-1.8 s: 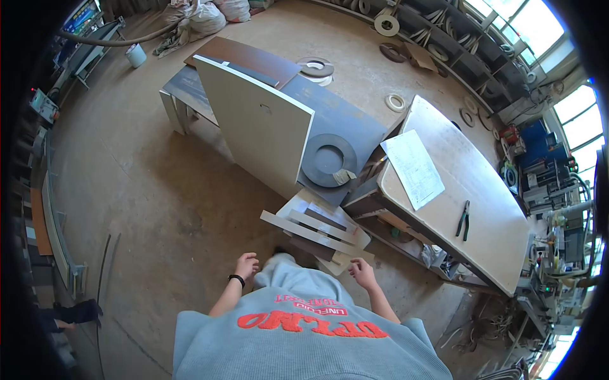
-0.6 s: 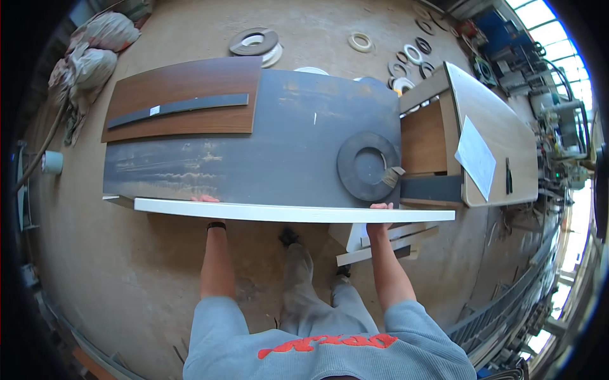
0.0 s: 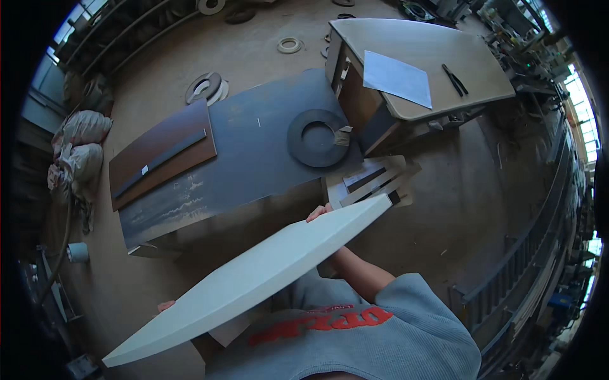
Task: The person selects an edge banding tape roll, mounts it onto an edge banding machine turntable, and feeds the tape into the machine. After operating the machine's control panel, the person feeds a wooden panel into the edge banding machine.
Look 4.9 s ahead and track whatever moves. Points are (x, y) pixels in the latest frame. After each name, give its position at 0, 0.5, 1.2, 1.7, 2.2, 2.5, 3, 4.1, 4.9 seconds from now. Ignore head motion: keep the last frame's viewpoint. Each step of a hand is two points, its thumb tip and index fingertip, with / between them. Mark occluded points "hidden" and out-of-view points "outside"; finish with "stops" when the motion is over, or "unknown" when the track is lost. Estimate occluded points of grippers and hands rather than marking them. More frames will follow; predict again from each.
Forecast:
large white wooden panel: (262, 275) (243, 264) (364, 241) (441, 196) (486, 172) (495, 146) (507, 123) (487, 76) (465, 54)
right hand: (328, 206)/(314, 216) (427, 303)/(398, 293) (439, 270)/(424, 267) (480, 248)/(469, 247) (510, 221)/(501, 220) (517, 198)/(510, 196) (528, 166)/(522, 165) (513, 84)/(510, 90) (501, 68)/(501, 71)

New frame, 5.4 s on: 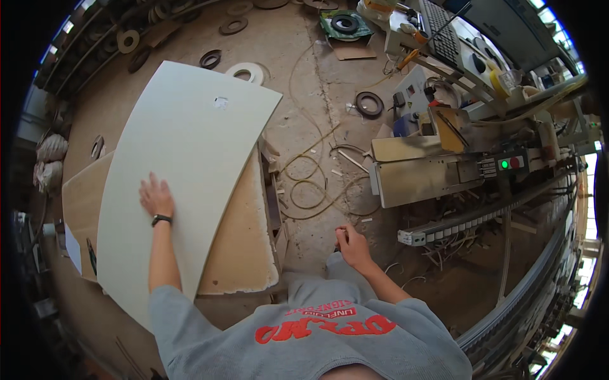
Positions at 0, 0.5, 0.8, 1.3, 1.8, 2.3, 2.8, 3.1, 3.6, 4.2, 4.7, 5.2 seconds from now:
large white wooden panel: (176, 180) (162, 197) (154, 184) (151, 178) (147, 178) (151, 205) stops
green-handled pliers: (92, 256) (92, 256) (92, 256) (92, 256) (92, 256) (91, 244) (135, 331) (322, 335) hidden hidden hidden hidden
left hand: (166, 182)/(153, 173) (241, 186)/(211, 181) (233, 157)/(203, 156) (211, 135)/(190, 136) (149, 239)/(139, 249) (105, 248)/(106, 253) (185, 328)/(186, 314) (343, 315)/(333, 306) (301, 207)/(301, 197) (284, 188)/(284, 184) (301, 218)/(296, 237) (230, 60)/(209, 55)
right hand: (343, 231)/(342, 230) (361, 204)/(355, 206) (336, 168)/(332, 172) (283, 94)/(282, 98) (210, 126)/(195, 121) (215, 122)/(198, 119) (211, 120)/(194, 118) (202, 117)/(191, 117) (198, 98)/(193, 103) (198, 105)/(187, 106) (229, 80)/(212, 79) (275, 21)/(270, 16)

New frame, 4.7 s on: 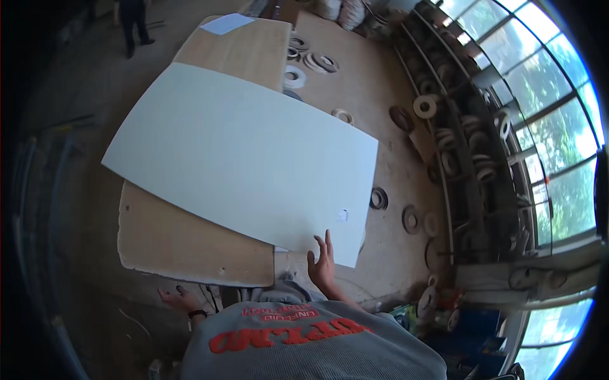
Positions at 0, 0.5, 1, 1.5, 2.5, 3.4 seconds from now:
left hand: (179, 288)/(163, 282) (347, 246)/(359, 225) (315, 197)/(322, 169) (364, 202)/(360, 194) (385, 154)/(381, 152) (388, 103)/(386, 102)
right hand: (315, 253)/(320, 236) (385, 288)/(395, 282) (394, 280)/(398, 275) (403, 289)/(400, 288) (438, 168)/(435, 169) (396, 70)/(393, 69)

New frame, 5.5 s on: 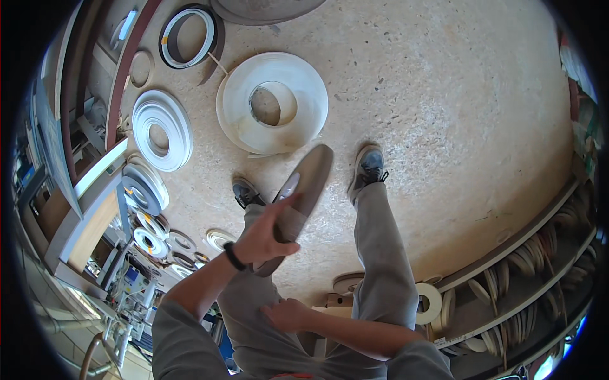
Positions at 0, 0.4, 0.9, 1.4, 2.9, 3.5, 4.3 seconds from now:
brown edge banding roll: (295, 207) (215, 60) outside stops
cream edge banding roll: (275, 102) (275, 102) (275, 102) (277, 107) (291, 193) (291, 197) (277, 188)
left hand: (297, 254)/(301, 201) (235, 123)/(218, 42) (279, 152)/(272, 123) (280, 162)/(282, 129) (311, 200)/(307, 199) (312, 210)/(298, 196) (248, 180)/(260, 183)
right hand: (271, 320)/(267, 309) (261, 315)/(258, 302) (257, 306)/(256, 294) (259, 300)/(260, 289) (268, 300)/(270, 298) (272, 301)/(274, 299) (251, 295)/(252, 288)

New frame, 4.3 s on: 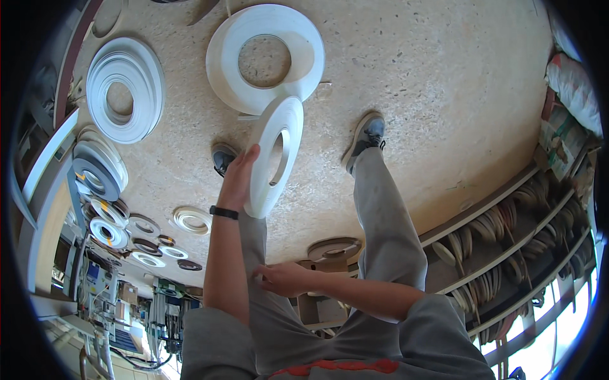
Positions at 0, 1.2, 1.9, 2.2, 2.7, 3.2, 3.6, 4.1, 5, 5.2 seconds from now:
cream edge banding roll: (275, 155) (349, 116) (297, 125) (256, 60) stops
left hand: (254, 146)/(261, 149) (363, 219)/(354, 147) (338, 189)/(311, 140) (343, 189)/(340, 153) (288, 239)/(277, 216) (226, 271)/(222, 262) (225, 279)/(224, 270) (132, 234)/(126, 221) (127, 242)/(120, 228) (133, 241)/(127, 226)
right hand: (263, 284)/(259, 275) (272, 279)/(271, 277) (271, 281)/(270, 279) (278, 279)/(272, 272) (358, 246)/(357, 237) (245, 266)/(247, 260) (184, 283)/(186, 276) (121, 185)/(116, 181) (126, 172)/(112, 176) (125, 170)/(112, 175)

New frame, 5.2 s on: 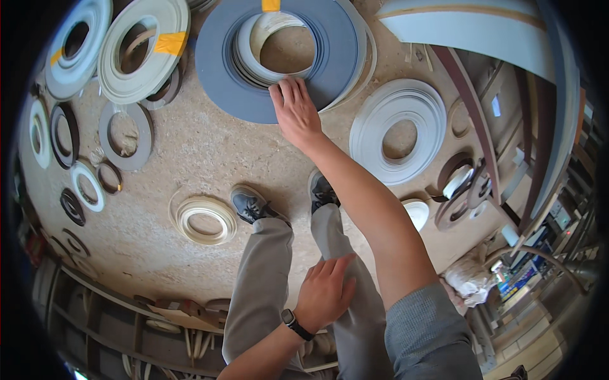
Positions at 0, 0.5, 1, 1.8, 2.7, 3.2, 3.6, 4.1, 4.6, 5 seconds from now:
dark blue-gray edge banding roll: (278, 51) (337, 122) (414, 192) (414, 154) (401, 141) (401, 141) (401, 141) hidden hidden hidden
light gray edge banding roll: (282, 54) (282, 54) (282, 46) (356, 231) (443, 198) (426, 147) stops
off-white edge banding roll: hidden hidden hidden (280, 58) (280, 58) (280, 58) (326, 94) hidden hidden hidden
left hand: (349, 281)/(352, 257) (292, 252)/(305, 243) (279, 111)/(286, 69) (313, 320)/(310, 263) (373, 262)/(403, 220) (288, 119)/(280, 86) (312, 141)/(291, 120) unknown
right hand: (277, 106)/(277, 86) (321, 186)/(321, 161) (370, 233)/(395, 210) (371, 139)/(396, 150) (384, 212)/(391, 200) (356, 241)/(368, 230) (366, 258)/(378, 246) unknown

